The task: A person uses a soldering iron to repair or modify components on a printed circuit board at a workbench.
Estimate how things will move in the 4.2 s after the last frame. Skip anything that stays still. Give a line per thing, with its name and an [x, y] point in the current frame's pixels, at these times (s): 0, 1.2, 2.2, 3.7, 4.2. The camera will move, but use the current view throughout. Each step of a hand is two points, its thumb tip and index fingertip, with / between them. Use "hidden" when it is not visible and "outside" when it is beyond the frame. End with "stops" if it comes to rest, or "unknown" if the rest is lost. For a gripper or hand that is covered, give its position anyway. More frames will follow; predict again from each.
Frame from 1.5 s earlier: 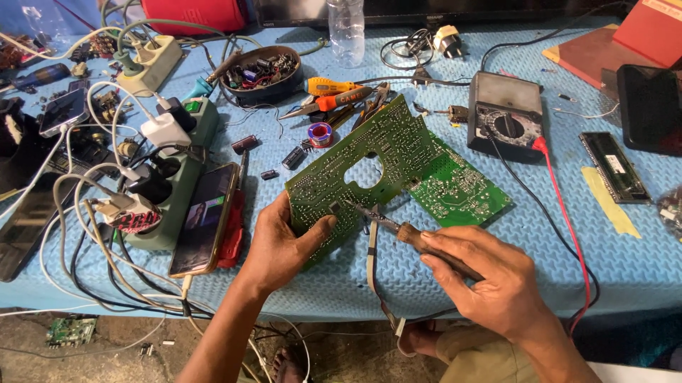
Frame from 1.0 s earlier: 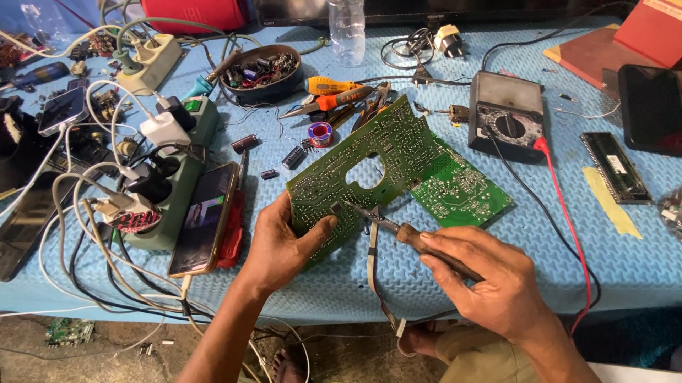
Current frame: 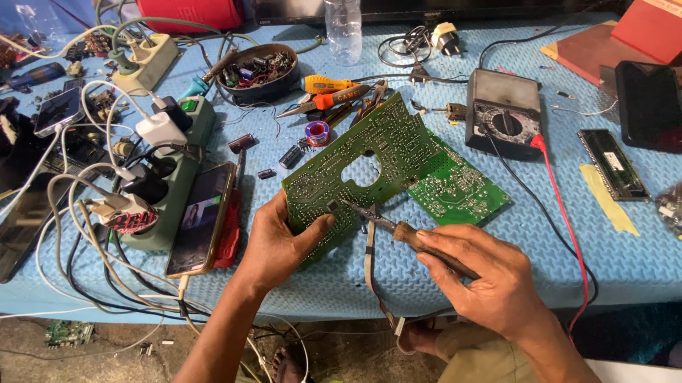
left hand: [330, 216]/[327, 192] [330, 219]/[321, 207] [331, 216]/[324, 182] [330, 213]/[324, 180] [331, 214]/[325, 177]

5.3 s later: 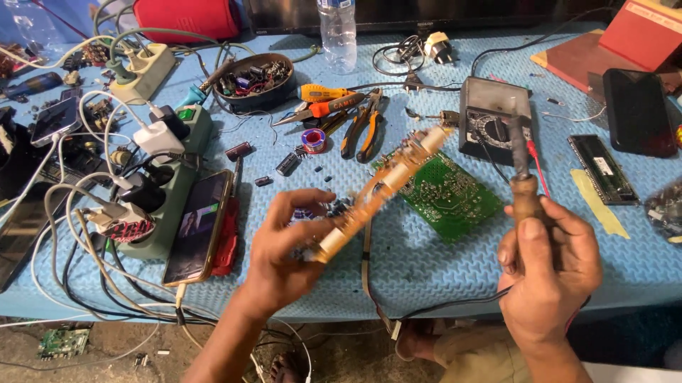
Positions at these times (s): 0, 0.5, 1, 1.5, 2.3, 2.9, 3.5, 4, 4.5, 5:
large circuit board with a round cutout, orange and green sides: [378, 195] [414, 219] [407, 213] [409, 214] [410, 216] [410, 216] [337, 166] [349, 175] [355, 181] [358, 184]
soldering iron with a wooden handle: [524, 193] [522, 191] [519, 194] [516, 194] [514, 194] [513, 195] [429, 235] [414, 235] stops
left hand: [327, 244]/[339, 226] [351, 252]/[373, 247] [368, 249]/[366, 242] [372, 245]/[374, 228] [370, 251]/[371, 238] [362, 247]/[372, 233] [316, 217]/[308, 178] [323, 222]/[317, 188] [328, 224]/[324, 189] [330, 223]/[324, 186]
right hand: [530, 225]/[539, 206] [528, 224]/[539, 203] [524, 226]/[534, 207] [522, 227]/[533, 206] [521, 227]/[532, 209] [521, 229]/[530, 210] [444, 258]/[450, 239] [430, 260]/[435, 239] stops

